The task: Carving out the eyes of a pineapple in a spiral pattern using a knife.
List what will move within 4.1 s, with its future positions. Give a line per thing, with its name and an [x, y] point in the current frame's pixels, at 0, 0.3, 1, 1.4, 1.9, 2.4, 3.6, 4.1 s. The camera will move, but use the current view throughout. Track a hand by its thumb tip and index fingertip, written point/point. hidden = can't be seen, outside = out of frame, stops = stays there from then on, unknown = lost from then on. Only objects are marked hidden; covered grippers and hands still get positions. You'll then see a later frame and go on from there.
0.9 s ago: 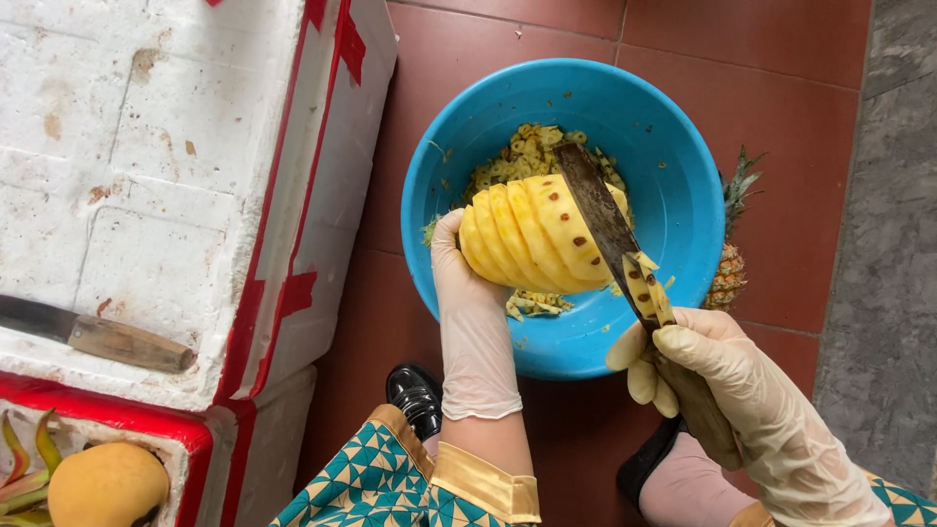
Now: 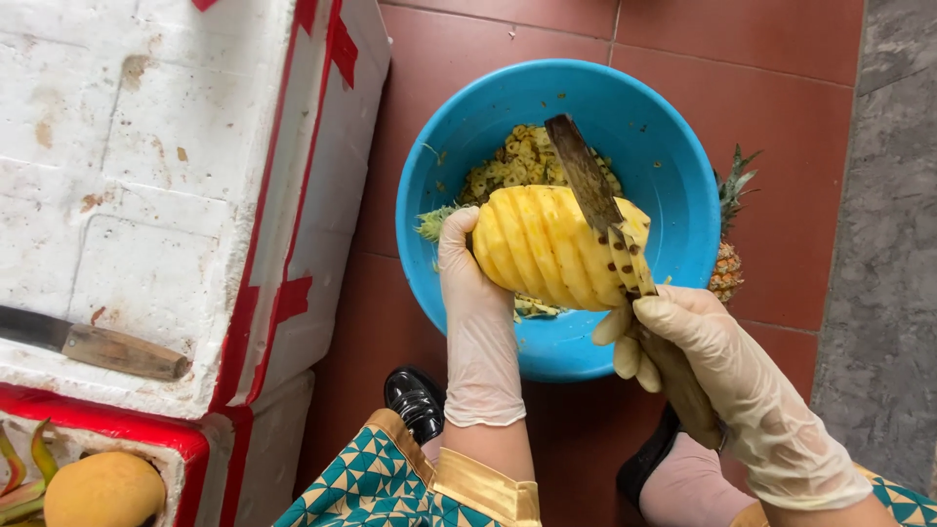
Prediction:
peeled yellow pineapple: [556, 246] [527, 231] [514, 232] [538, 244] [552, 239] [526, 235] [549, 242] [532, 232]
large dark-bladed carving knife: [632, 275] [665, 281] [600, 314] [593, 295] [623, 313] [644, 308] [634, 293] [638, 288]
left hand: [476, 212]/[479, 214] [443, 223]/[450, 203] [424, 244]/[412, 218] [447, 251]/[456, 197] [461, 245]/[470, 201] [440, 240]/[431, 216] [465, 249]/[472, 198] [523, 229]/[503, 191]
right hand: [639, 297]/[600, 336] [661, 325]/[638, 339] [599, 354]/[603, 360] [585, 334]/[588, 334] [609, 335]/[587, 342] [660, 333]/[605, 377] [647, 318]/[596, 356] [643, 292]/[603, 317]

